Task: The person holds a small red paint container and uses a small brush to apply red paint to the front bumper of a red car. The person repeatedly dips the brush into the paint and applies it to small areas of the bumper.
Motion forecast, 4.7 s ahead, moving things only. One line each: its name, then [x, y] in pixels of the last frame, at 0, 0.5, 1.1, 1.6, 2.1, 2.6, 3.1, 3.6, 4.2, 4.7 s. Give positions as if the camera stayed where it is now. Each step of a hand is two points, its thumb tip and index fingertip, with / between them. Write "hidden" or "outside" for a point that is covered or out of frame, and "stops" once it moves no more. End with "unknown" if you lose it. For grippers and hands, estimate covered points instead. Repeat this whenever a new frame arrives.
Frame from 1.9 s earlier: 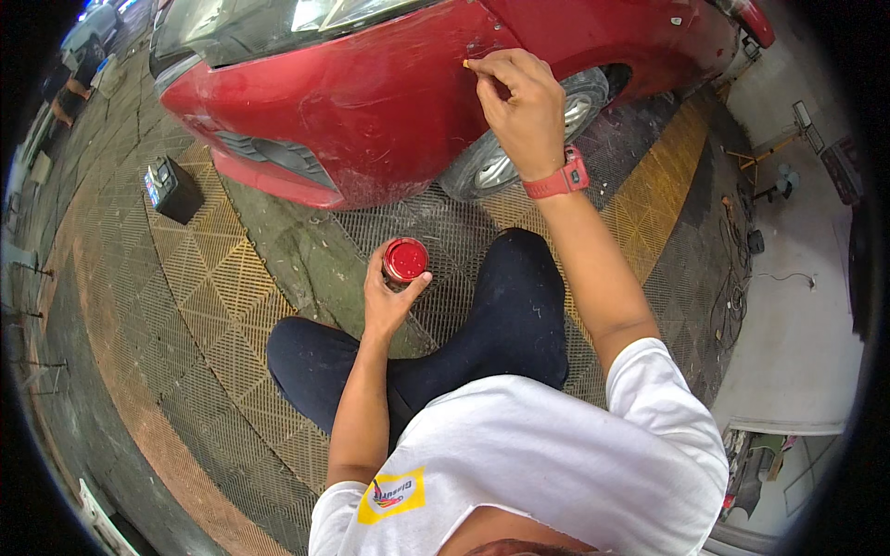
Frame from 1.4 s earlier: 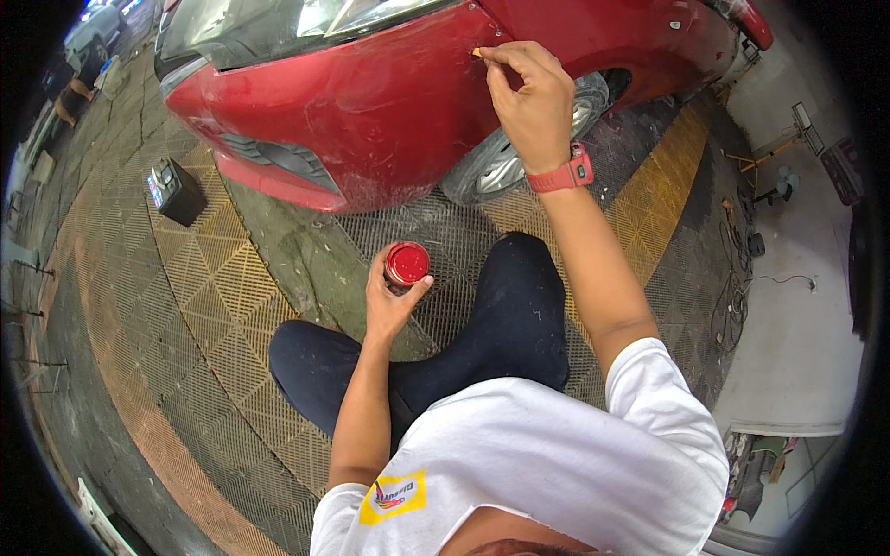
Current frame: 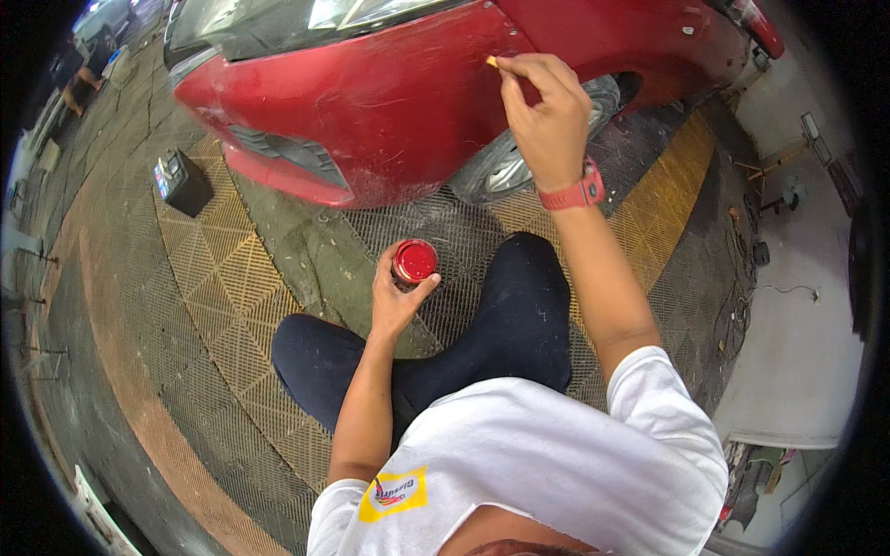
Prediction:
small yellow touch-up brush: [494, 61] [427, 257] [425, 250] [509, 88] [501, 82] [501, 83] [508, 110] hidden hidden [537, 114]
right hand: [505, 74]/[500, 63] [438, 257]/[437, 253] [437, 255]/[435, 249] [516, 100]/[517, 93] [506, 95]/[506, 88] [508, 96]/[507, 88] [518, 117]/[518, 108] [434, 266]/[432, 257] [430, 267]/[428, 260] [539, 123]/[542, 116]

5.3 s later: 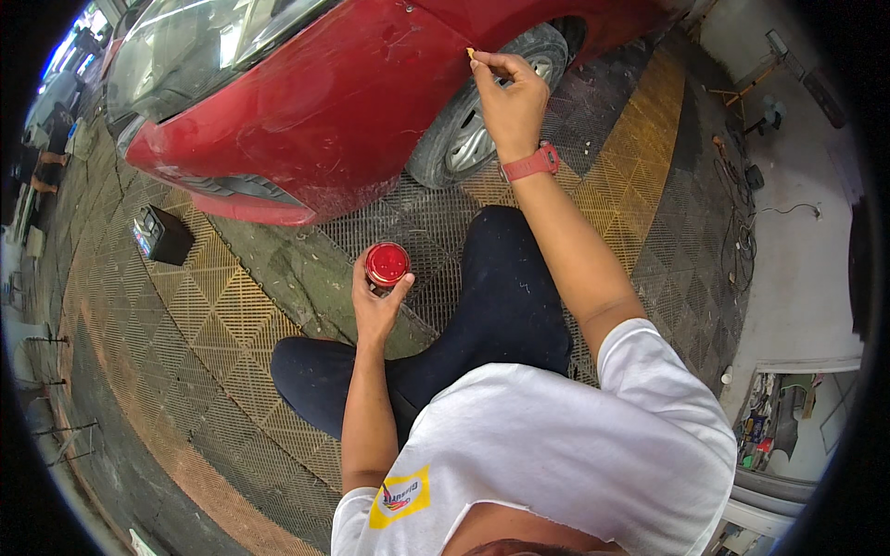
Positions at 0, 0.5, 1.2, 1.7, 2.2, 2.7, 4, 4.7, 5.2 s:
small yellow touch-up brush: [471, 53] [474, 56] [469, 55] [467, 55] [480, 55] [495, 67] [492, 60] [488, 58] [485, 54]
right hand: [474, 62]/[475, 58] [479, 61]/[481, 54] [472, 63]/[474, 58] [473, 61]/[473, 53] [486, 58]/[484, 53] [500, 73]/[502, 66] [497, 65]/[498, 58] stops

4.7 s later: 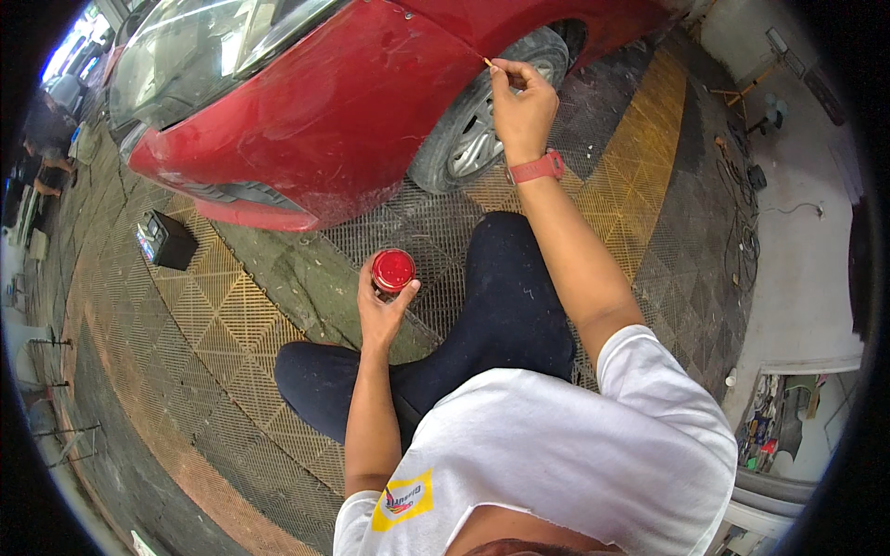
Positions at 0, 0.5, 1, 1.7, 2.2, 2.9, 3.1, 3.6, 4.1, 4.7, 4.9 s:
small yellow touch-up brush: [488, 63] [485, 59] [404, 231] hidden hidden [476, 60] [477, 59] [428, 18] [417, 14] [425, 17] [414, 14]
right hand: [495, 69]/[493, 64] [493, 65]/[492, 61] [418, 226]/[416, 226] [403, 261]/[400, 257] [397, 249]/[392, 248] [480, 65]/[483, 59] [480, 65]/[483, 58] [438, 23]/[440, 20] [426, 21]/[426, 18] [436, 25]/[433, 17] [423, 24]/[421, 18]

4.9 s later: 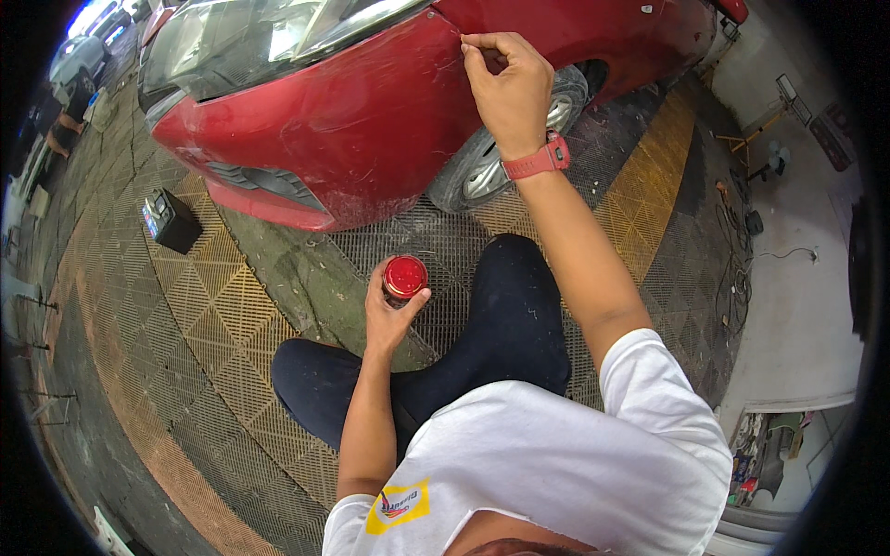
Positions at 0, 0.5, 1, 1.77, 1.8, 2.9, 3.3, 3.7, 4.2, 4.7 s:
small yellow touch-up brush: [463, 38] [452, 93] [442, 110] [426, 137] [434, 115] [433, 17] [439, 14] [436, 17] [436, 11] [427, 19]
right hand: [470, 48]/[468, 42] [462, 101]/[457, 94] [419, 267]/[414, 264] [434, 156]/[433, 149] [441, 131]/[441, 124] [447, 25]/[444, 16] [451, 20]/[449, 12] [450, 24]/[447, 16] [447, 17]/[446, 9] [435, 23]/[436, 17]

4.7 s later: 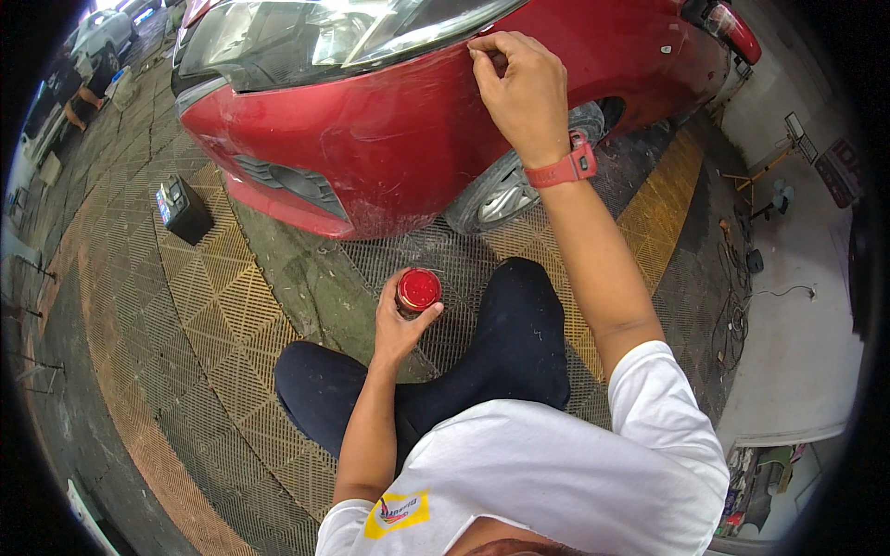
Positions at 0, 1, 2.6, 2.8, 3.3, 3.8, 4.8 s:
small yellow touch-up brush: [470, 46] [436, 63] [390, 81] [459, 55] [390, 74] [448, 63] hidden
right hand: [477, 51]/[478, 45] [449, 67]/[446, 61] [401, 86]/[402, 80] [465, 63]/[464, 57] [395, 86]/[397, 82] [455, 74]/[455, 70] [432, 304]/[429, 298]

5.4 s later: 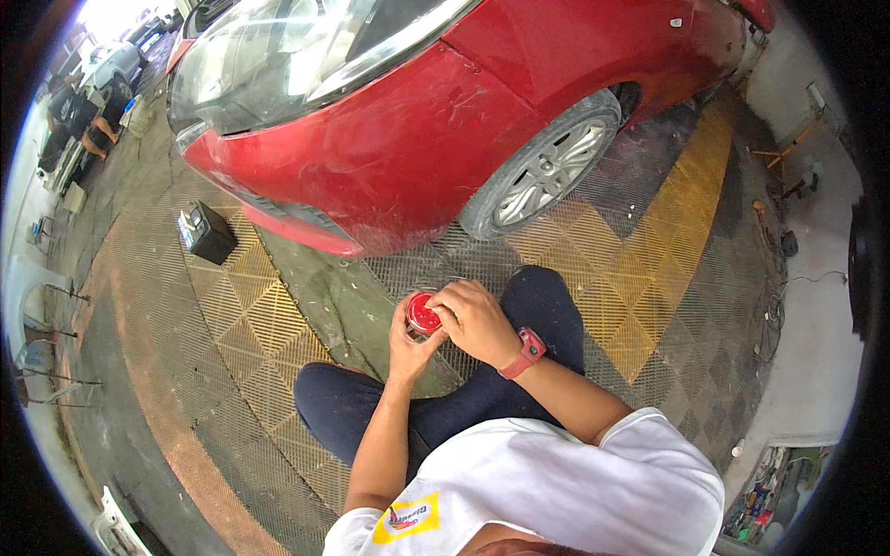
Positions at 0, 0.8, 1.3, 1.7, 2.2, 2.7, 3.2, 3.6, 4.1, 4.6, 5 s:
small yellow touch-up brush: hidden [483, 73] [479, 69] [490, 92] [477, 97] [480, 86] [454, 103] [459, 101] [468, 102] [440, 114] [418, 181]
right hand: [437, 310]/[436, 305] [495, 80]/[495, 75] [490, 78]/[492, 71] [501, 102]/[500, 96] [487, 106]/[487, 101] [481, 100]/[481, 97] [463, 114]/[463, 110] [469, 110]/[469, 105] [474, 114]/[472, 108] [451, 123]/[449, 116] [430, 193]/[428, 191]

